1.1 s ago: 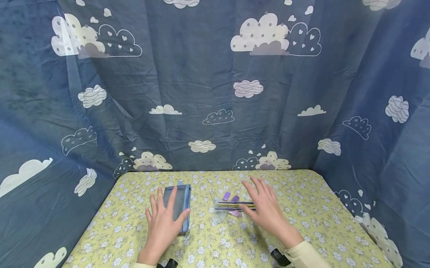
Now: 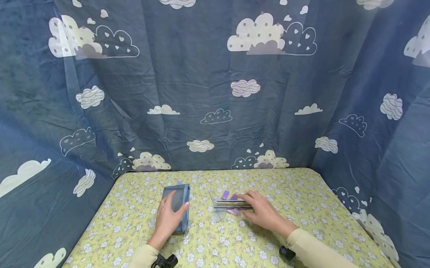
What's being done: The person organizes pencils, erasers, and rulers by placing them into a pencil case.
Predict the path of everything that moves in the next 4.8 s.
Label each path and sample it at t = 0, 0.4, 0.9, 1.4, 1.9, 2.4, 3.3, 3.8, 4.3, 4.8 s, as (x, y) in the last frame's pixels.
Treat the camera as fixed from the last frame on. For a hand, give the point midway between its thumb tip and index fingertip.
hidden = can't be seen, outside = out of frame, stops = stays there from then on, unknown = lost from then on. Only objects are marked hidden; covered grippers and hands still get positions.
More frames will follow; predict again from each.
dark blue pencil: (235, 208) (235, 208) (235, 208) (236, 208) (237, 209) (237, 210) (237, 205) (235, 200) (231, 199) (221, 196)
right hand: (245, 204) (248, 204) (249, 206) (250, 207) (251, 209) (251, 209) (251, 208) (247, 204) (240, 202) (230, 199)

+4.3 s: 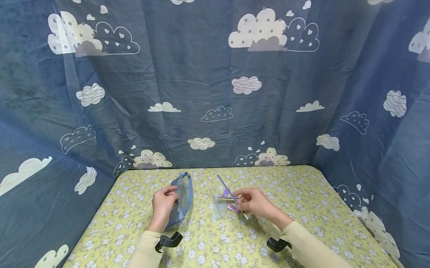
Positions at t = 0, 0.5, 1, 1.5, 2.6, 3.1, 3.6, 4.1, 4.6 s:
dark blue pencil: (232, 197) (223, 194) (214, 193) (207, 193) (195, 191) (191, 189) (189, 191) (187, 192) hidden
right hand: (242, 199) (231, 197) (222, 194) (215, 192) (201, 190) (198, 190) (195, 192) stops

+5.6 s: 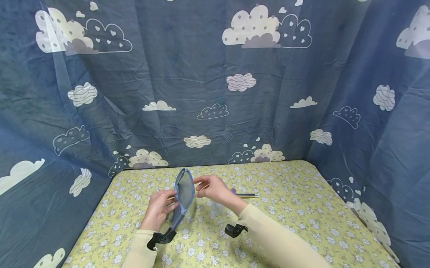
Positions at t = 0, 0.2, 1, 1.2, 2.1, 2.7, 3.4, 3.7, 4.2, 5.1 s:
right hand: (201, 187) (205, 187) (223, 185) (228, 185) (245, 188) (250, 194) (250, 194) (251, 194) (251, 193) (250, 198)

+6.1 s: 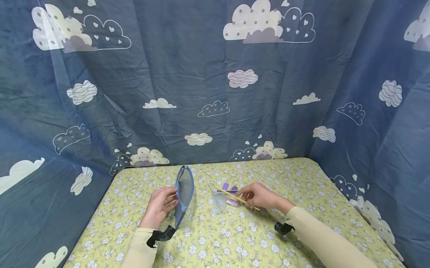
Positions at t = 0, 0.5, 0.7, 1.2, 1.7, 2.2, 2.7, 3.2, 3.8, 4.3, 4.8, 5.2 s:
yellow pencil: (240, 199) (234, 197) (231, 194) (225, 190) (216, 187) (207, 184) (202, 182) (195, 179) (191, 184) (186, 188) stops
right hand: (247, 199) (242, 195) (239, 194) (233, 189) (223, 187) (215, 184) (209, 181) (203, 178) (198, 183) (192, 186) stops

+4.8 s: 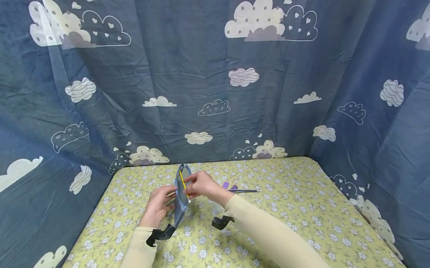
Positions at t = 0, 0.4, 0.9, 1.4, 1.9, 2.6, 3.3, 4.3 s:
right hand: (191, 186) (191, 185) (191, 187) (193, 185) (199, 179) (217, 173) (233, 173) (250, 177)

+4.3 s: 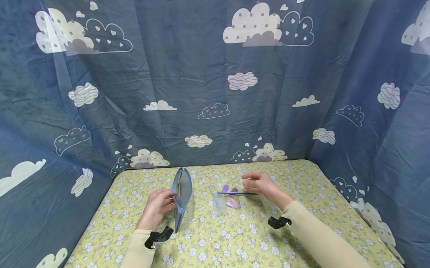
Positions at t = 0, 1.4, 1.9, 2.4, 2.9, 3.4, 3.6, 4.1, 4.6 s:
dark blue pencil: (238, 193) (238, 196) (239, 196) (244, 197) (243, 194) (240, 192) (237, 192) (227, 190) (218, 188)
right hand: (250, 179) (250, 193) (249, 195) (249, 197) (248, 193) (243, 190) (241, 188) (234, 186) (224, 185)

